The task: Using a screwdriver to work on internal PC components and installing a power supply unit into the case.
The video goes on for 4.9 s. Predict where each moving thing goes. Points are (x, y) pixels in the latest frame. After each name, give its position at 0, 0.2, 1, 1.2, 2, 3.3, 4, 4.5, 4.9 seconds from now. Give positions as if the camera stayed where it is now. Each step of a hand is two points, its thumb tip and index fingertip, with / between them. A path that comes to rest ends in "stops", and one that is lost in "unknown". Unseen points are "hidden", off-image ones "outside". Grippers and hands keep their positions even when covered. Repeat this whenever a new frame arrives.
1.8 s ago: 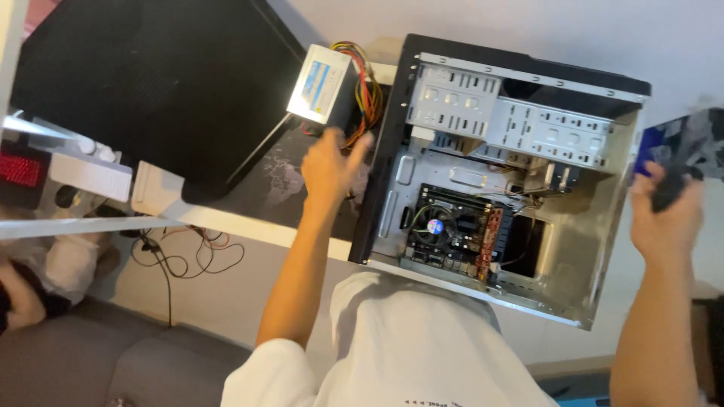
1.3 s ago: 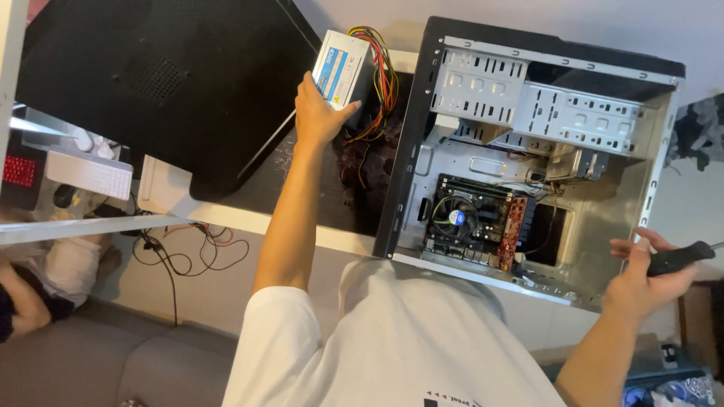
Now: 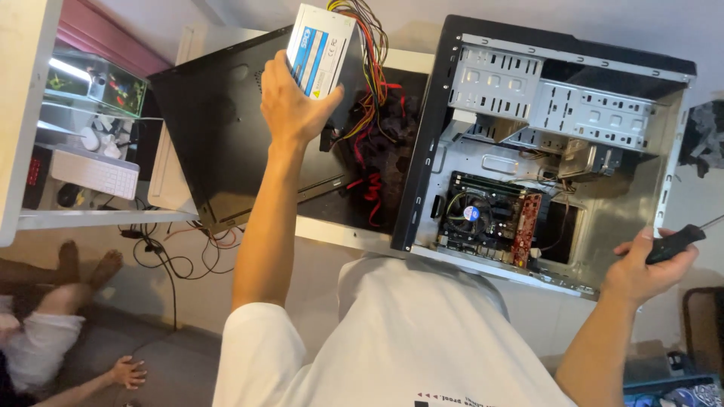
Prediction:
silver power supply unit with blue label and colored cables: (324, 54) (319, 64) (284, 13) (328, 16) (532, 31) (474, 157) (506, 181) (487, 182) (480, 185)
black-handled screwdriver: (682, 240) (684, 239) (683, 213) (651, 144) (641, 71) (707, 165) (619, 165) (548, 180) (525, 179)
left hand: (338, 87)/(292, 60) (336, 96)/(290, 73) (325, 36)/outside unknown
right hand: (653, 230)/(661, 237) (653, 231)/(663, 236) (680, 176)/(686, 189) (619, 109)/(617, 106) (575, 61)/(647, 4) (641, 166)/(658, 146) (573, 177)/(573, 154) (522, 186)/(520, 171) (495, 183)/(498, 159)

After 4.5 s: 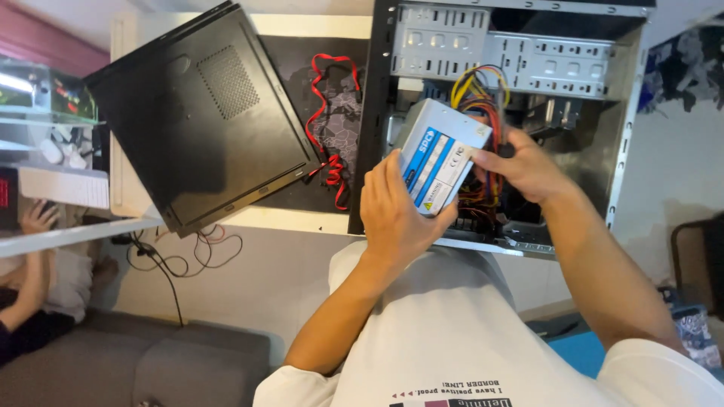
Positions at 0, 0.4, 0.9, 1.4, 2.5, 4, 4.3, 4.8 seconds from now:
silver power supply unit with blue label and colored cables: (439, 156) (434, 159) (430, 163) (412, 161) (426, 162) (429, 162) (429, 163) (419, 163)
black-handled screwdriver: (505, 145) (482, 146) (473, 138) (450, 132) (535, 143) (465, 129) (460, 117) (451, 116)
left hand: (453, 199)/(401, 152) (448, 200)/(401, 153) (432, 185)/(401, 158) (442, 201)/(390, 143) (432, 206)/(411, 179) (432, 208)/(417, 181) (431, 207)/(417, 181) (425, 205)/(408, 182)
right hand: (479, 154)/(477, 138) (451, 154)/(454, 128) (448, 152)/(449, 131) (428, 150)/(427, 136) (535, 152)/(551, 144) (444, 136)/(441, 106) (437, 126)/(441, 120) (428, 127)/(431, 123)

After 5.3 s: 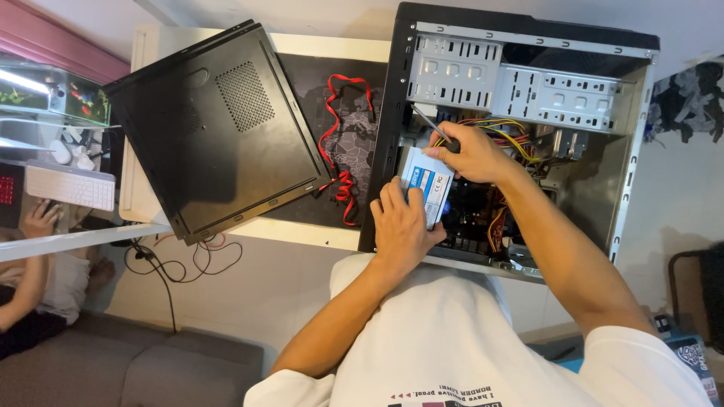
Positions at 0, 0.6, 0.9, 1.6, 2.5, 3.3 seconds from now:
silver power supply unit with blue label and colored cables: (425, 187) (419, 193) (414, 196) (414, 196) (414, 192) (416, 188)
black-handled screwdriver: (448, 140) (437, 142) (433, 144) (433, 149) (430, 146) (430, 143)
left hand: (431, 224)/(416, 204) (427, 216)/(398, 180) (409, 192)/(369, 165) (410, 182)/(377, 159) (407, 177)/(375, 162) (412, 192)/(379, 164)
right hand: (427, 151)/(432, 148) (418, 151)/(421, 148) (416, 153)/(418, 149) (409, 165)/(411, 153) stops

